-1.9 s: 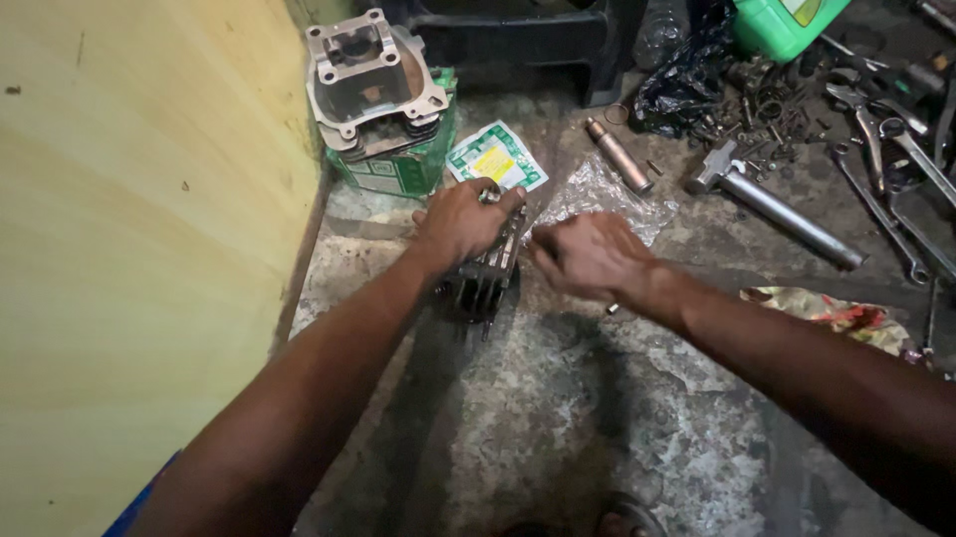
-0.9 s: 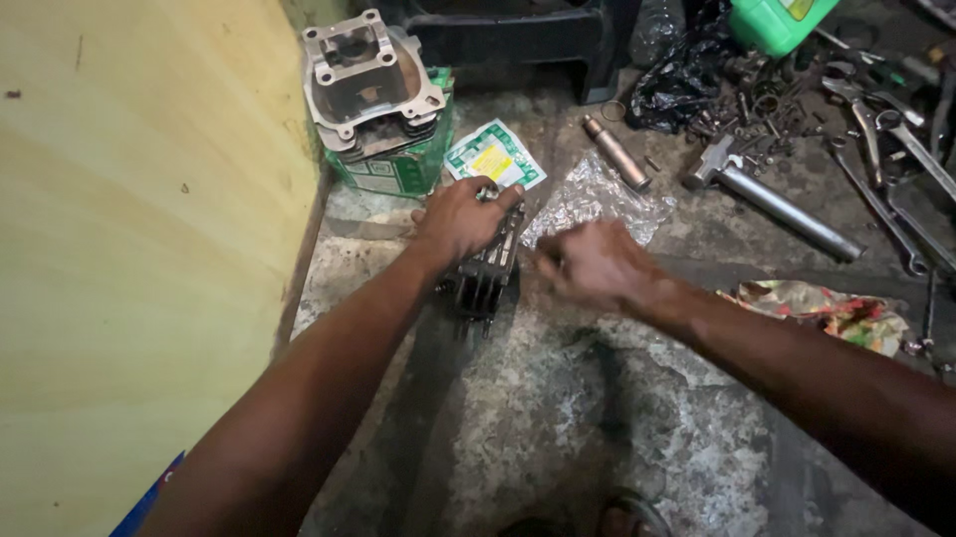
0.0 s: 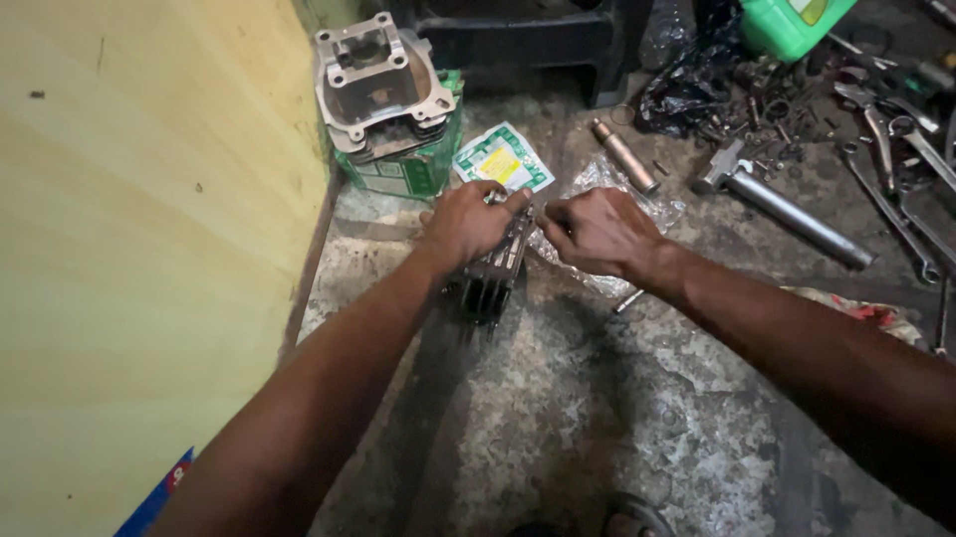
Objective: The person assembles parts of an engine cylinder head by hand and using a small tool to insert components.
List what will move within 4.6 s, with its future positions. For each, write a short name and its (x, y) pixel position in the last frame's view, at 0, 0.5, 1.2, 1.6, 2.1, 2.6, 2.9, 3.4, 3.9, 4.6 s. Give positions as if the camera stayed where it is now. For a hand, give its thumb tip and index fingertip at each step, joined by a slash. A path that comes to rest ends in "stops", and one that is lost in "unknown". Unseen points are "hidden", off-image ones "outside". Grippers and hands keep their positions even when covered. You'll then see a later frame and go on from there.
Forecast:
small green-handled screwdriver: (550, 219) (544, 219) (544, 212) (551, 241) (548, 252) (545, 258) (546, 257) (541, 251) stops
right hand: (542, 232)/(557, 241) (541, 227)/(563, 247) (542, 221)/(541, 215) (538, 243)/(545, 250) (538, 256)/(539, 267) (529, 261)/(532, 263) (537, 263)/(535, 265) (541, 259)/(526, 250) (535, 253)/(528, 259) (542, 252)/(537, 255)

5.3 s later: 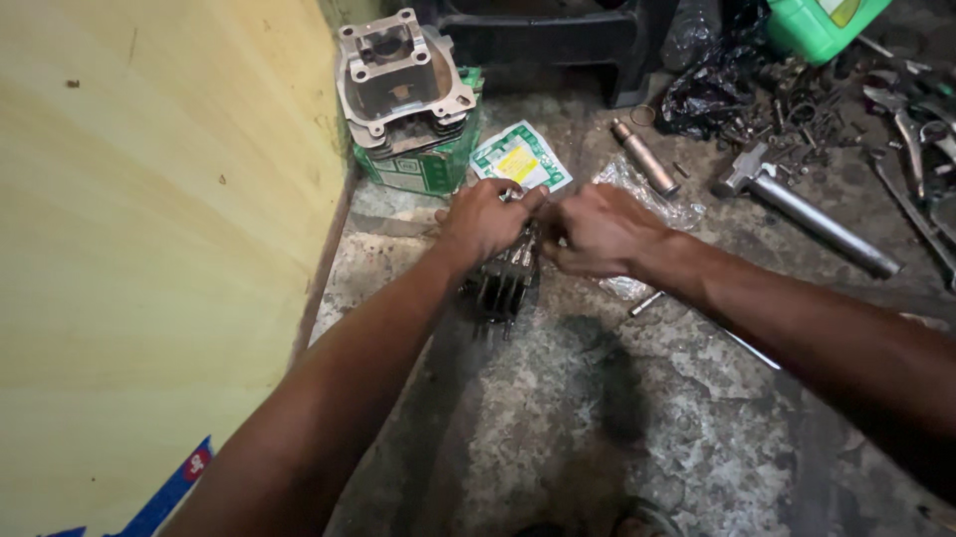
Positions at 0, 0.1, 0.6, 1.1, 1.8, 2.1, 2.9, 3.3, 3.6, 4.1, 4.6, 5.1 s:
left hand: (541, 192)/(518, 191) (542, 191)/(522, 189) (536, 194)/(521, 189) (529, 176)/(515, 197) (510, 174)/(515, 209) (519, 175)/(515, 197) (517, 171)/(507, 214) (514, 174)/(507, 210) (515, 176)/(506, 208) stops
right hand: (560, 242)/(557, 240) (558, 244)/(550, 249) (546, 232)/(526, 222) (549, 253)/(546, 258) (550, 250)/(522, 246) (545, 247)/(530, 253) (552, 248)/(523, 249) (564, 251)/(540, 258) (553, 250)/(528, 247) (550, 249)/(524, 241) (546, 253)/(521, 241) (542, 245)/(524, 261)

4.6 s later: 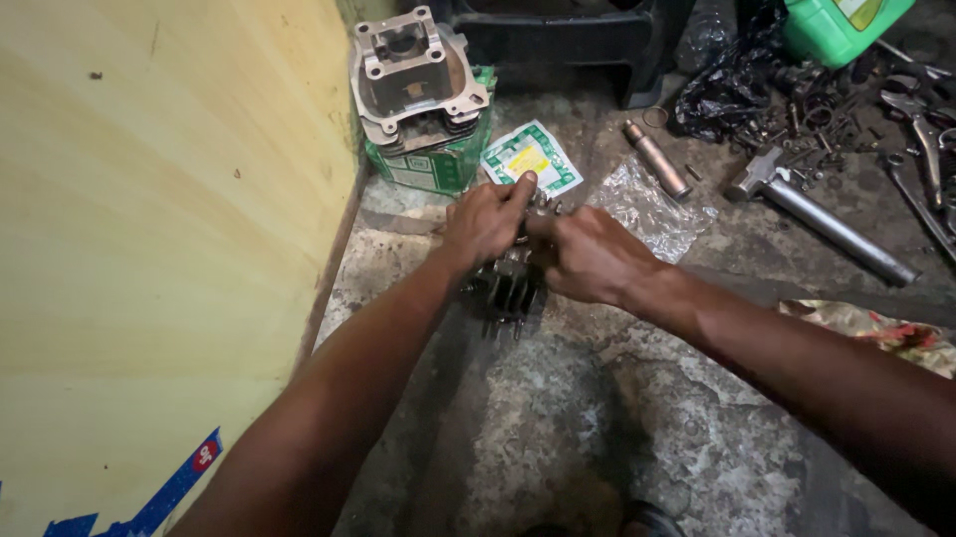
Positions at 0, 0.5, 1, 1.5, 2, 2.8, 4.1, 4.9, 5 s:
left hand: (531, 181)/(522, 206) (531, 177)/(520, 204) (532, 178)/(524, 203) (532, 180)/(523, 201) (532, 180)/(522, 204) (529, 180)/(521, 201) (531, 178)/(522, 202) (544, 248)/(539, 201) (538, 274)/(530, 196)
right hand: (558, 256)/(533, 243) (553, 247)/(535, 263) (555, 253)/(533, 267) (565, 246)/(537, 255) (581, 252)/(538, 241) (585, 250)/(551, 258) (579, 243)/(552, 243) (570, 216)/(555, 217) (585, 214)/(556, 205)

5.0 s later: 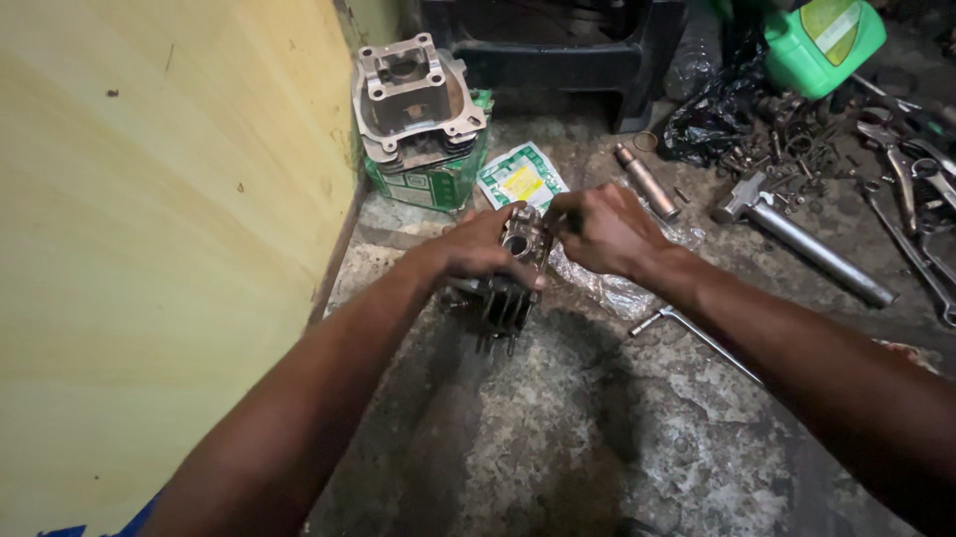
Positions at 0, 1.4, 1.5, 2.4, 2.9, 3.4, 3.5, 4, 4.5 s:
small green-handled screwdriver: (565, 222) (589, 236) (583, 241) hidden hidden hidden hidden hidden hidden
left hand: (535, 289)/(527, 213) (522, 299)/(532, 261) (531, 298)/(550, 228) (541, 298)/(535, 243) (544, 298)/(538, 231) (541, 299)/(534, 234) stops
right hand: (580, 230)/(553, 222) (566, 250)/(565, 244) (559, 253)/(558, 249) (570, 263)/(556, 265) (570, 247)/(563, 251) (575, 250)/(565, 251) (561, 243)/(561, 246) (566, 232)/(566, 238) (572, 229)/(569, 237)

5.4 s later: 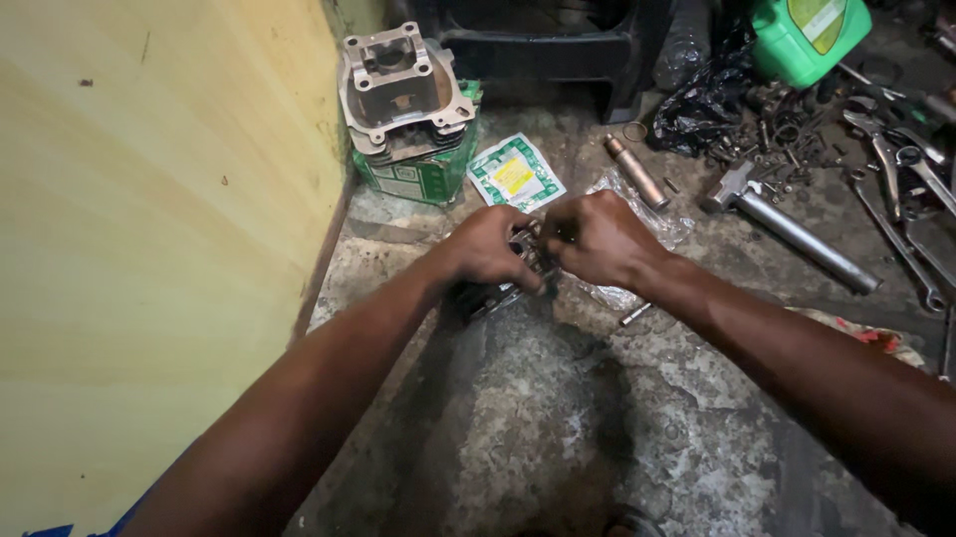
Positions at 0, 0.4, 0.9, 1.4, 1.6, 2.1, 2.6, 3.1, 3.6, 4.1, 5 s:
dark finned engine cylinder head: (505, 273) (508, 279) (504, 286) (512, 295) (538, 295) (550, 294) (553, 292) stops
small green-handled screwdriver: hidden (578, 196) (558, 194) (537, 206) (571, 198) (601, 198) (610, 198) (617, 198) stops
left hand: (534, 289)/(535, 243) (559, 277)/(517, 228) (529, 302)/(498, 248) (549, 297)/(523, 243) (584, 296)/(548, 229) (601, 294)/(547, 237) (604, 290)/(553, 241) (609, 286)/(548, 266) (610, 286)/(550, 267) stops
right hand: (557, 242)/(545, 243) (557, 216)/(549, 202) (540, 215)/(550, 172) (518, 223)/(528, 201) (552, 220)/(569, 189) (576, 219)/(591, 193) (590, 217)/(606, 190) (594, 219)/(610, 198) (597, 216)/(612, 195) stops

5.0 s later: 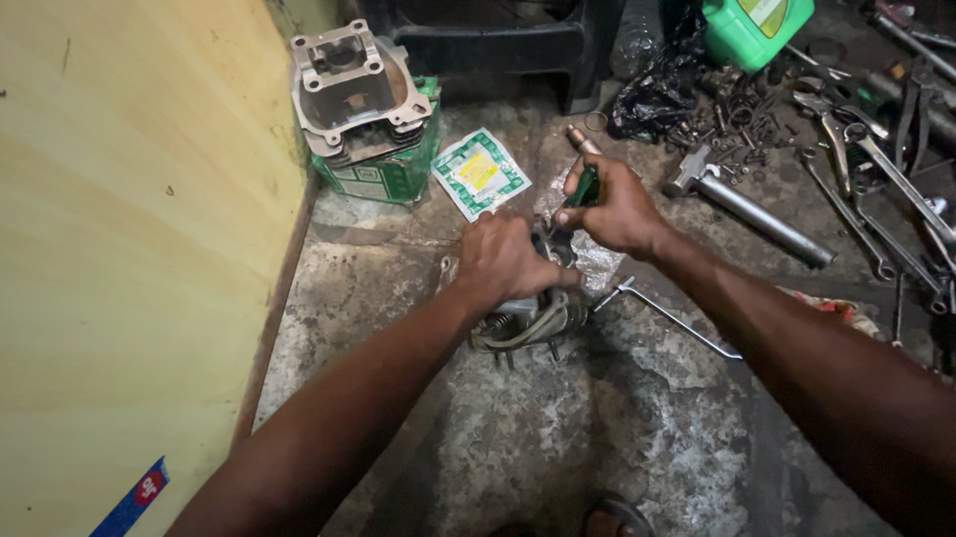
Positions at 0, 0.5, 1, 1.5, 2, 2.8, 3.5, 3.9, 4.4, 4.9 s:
dark finned engine cylinder head: (524, 292) (523, 294) (522, 293) (524, 295) (526, 293) (523, 294) (527, 292) (518, 289) (516, 289) (484, 291)
small green-handled screwdriver: (580, 192) (581, 194) (586, 196) (588, 186) (586, 175) (571, 219) (598, 184) (591, 164) (581, 200) (546, 194)
left hand: (578, 284)/(515, 273) (578, 284)/(518, 265) (580, 286)/(513, 266) (577, 285)/(512, 261) (577, 284)/(510, 258) (574, 288)/(518, 241) (575, 287)/(513, 221) (574, 263)/(491, 218) (561, 266)/(514, 210) (495, 243)/(485, 223)
right hand: (563, 218)/(572, 195) (566, 221)/(577, 196) (571, 219)/(581, 197) (566, 206)/(580, 186) (578, 200)/(585, 183) (536, 247)/(558, 205) (583, 201)/(578, 193) (579, 158)/(570, 150) (557, 202)/(571, 194) (522, 200)/(534, 192)

